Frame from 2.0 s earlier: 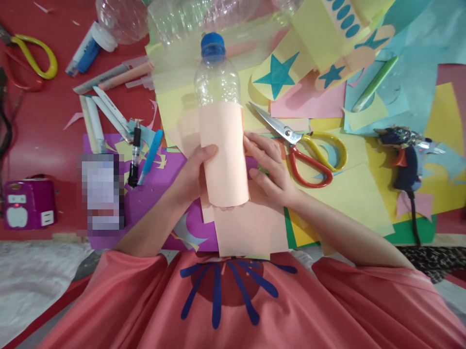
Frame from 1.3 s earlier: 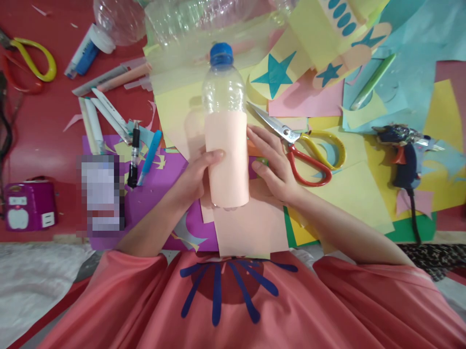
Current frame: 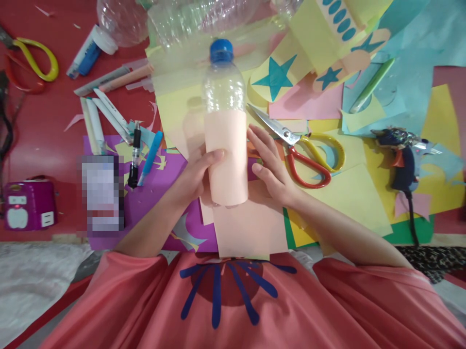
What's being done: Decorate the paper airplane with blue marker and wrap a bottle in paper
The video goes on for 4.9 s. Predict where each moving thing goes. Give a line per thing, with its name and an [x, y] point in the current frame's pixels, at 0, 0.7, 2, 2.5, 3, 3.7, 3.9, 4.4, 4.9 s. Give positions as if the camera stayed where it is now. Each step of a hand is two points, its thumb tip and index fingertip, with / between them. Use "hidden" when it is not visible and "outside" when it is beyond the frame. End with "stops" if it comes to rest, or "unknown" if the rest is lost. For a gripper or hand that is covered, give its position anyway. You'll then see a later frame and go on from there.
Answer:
paper-wrapped plastic bottle with blue cap: [226, 130] [219, 96] [225, 100] [225, 100] [234, 86] [228, 77] stops
peach paper strip: hidden [216, 169] [206, 153] [233, 150] [238, 159] [243, 170] [243, 173] stops
left hand: [222, 147]/[228, 141] [203, 127]/[198, 115] [197, 132]/[176, 107] [208, 154]/[211, 120] unknown
right hand: [252, 170]/[242, 133] [261, 148]/[267, 110] [237, 200]/[227, 198] [241, 171]/[252, 183] [274, 127]/[265, 111] [251, 144]/[254, 144] [247, 150]/[257, 153] [246, 151]/[258, 154] [247, 148]/[262, 156]

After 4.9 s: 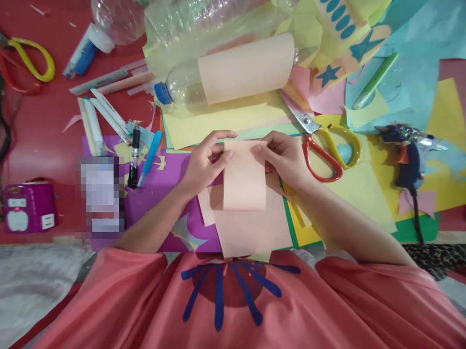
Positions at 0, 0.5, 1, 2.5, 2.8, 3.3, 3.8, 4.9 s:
peach paper strip: [245, 175] [244, 175] [244, 175] [240, 182] [244, 186] [260, 137] [261, 128] [261, 120]
left hand: [237, 153]/[236, 139] [237, 150]/[239, 142] [235, 151]/[240, 143] [233, 155]/[241, 150] [238, 164]/[248, 147] [229, 149]/[228, 125] [229, 146]/[213, 114] [222, 140]/[220, 130]
right hand: [248, 147]/[264, 155] [249, 145]/[262, 153] [249, 144]/[262, 154] [249, 154]/[259, 162] [251, 156]/[255, 165] [295, 114]/[294, 134] [301, 113]/[301, 135] [302, 115]/[298, 137]

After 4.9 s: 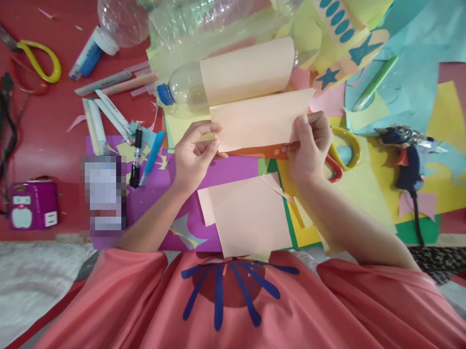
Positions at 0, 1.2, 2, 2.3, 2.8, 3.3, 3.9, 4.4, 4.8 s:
peach paper strip: [261, 121] [257, 160] [250, 158] stops
black and silver pen: [136, 154] [136, 154] [136, 154] [136, 154] [136, 154] [124, 165] [303, 142] [299, 142] [312, 131]
left hand: [223, 141]/[220, 130] [225, 150]/[233, 148] [255, 211]/[275, 189] [254, 212]/[275, 193] [256, 214]/[260, 192] [253, 212]/[260, 192] [249, 199]/[274, 192] [236, 170]/[241, 139] [237, 173]/[238, 135]
right hand: [302, 117]/[298, 138] [268, 129]/[277, 139] [249, 131]/[258, 136] [253, 123]/[259, 128] [133, 156]/[143, 162] [116, 148]/[115, 165] [298, 126]/[280, 137] [305, 122]/[271, 115] [312, 107]/[276, 124]

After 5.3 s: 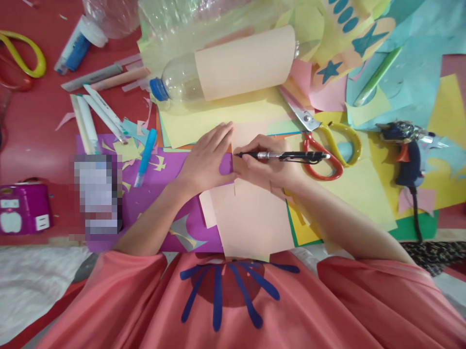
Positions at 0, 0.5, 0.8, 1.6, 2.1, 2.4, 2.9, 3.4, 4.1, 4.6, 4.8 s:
black and silver pen: [279, 156] [275, 158] [277, 157] [274, 158] [276, 156] [279, 155] [293, 149] [301, 145] [316, 136] [324, 128] [324, 127]
right hand: [244, 159]/[240, 158] [242, 160]/[238, 161] [241, 158]/[240, 159] [242, 156]/[243, 157] [246, 152]/[247, 155] [247, 150]/[249, 153] [255, 143]/[259, 148] [261, 141]/[267, 146] [265, 138]/[280, 146] [267, 139]/[287, 146] [267, 138]/[288, 146]

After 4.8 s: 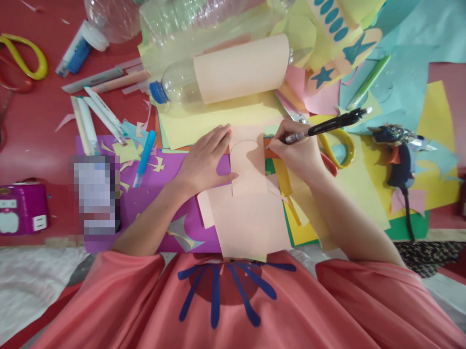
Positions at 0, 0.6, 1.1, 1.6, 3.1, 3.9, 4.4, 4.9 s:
peach paper strip: [248, 160] [248, 160] [248, 160] [248, 160] [250, 138] [245, 141] [207, 112] [203, 109]
large peach paper sheet: [249, 220] [249, 220] [249, 220] [249, 220] [249, 220] [249, 220] [250, 206] [250, 196]
black and silver pen: [315, 130] [318, 141] [249, 120] [231, 110] stops
left hand: [234, 174]/[236, 132] [234, 174]/[234, 131] [234, 174]/[232, 133] [234, 174]/[234, 128] [228, 152]/[224, 135] [233, 168]/[236, 165] [213, 141]/[225, 134] [207, 138]/[217, 133]
right hand: [263, 140]/[283, 148] [270, 133]/[269, 132] [269, 132]/[271, 125] [260, 138]/[258, 136] [263, 134]/[270, 149] [271, 125]/[273, 145] unknown

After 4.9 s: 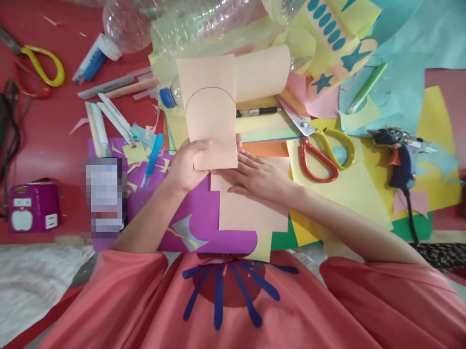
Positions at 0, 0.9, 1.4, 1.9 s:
peach paper strip: [210, 113] [248, 140] [239, 152] [239, 152]
left hand: [213, 140]/[222, 136] [248, 183]/[256, 170] [244, 169]/[255, 166] [242, 170]/[254, 163]
right hand: [228, 189]/[218, 169] [262, 109]/[275, 134] [268, 125]/[265, 117] [310, 156]/[314, 126]

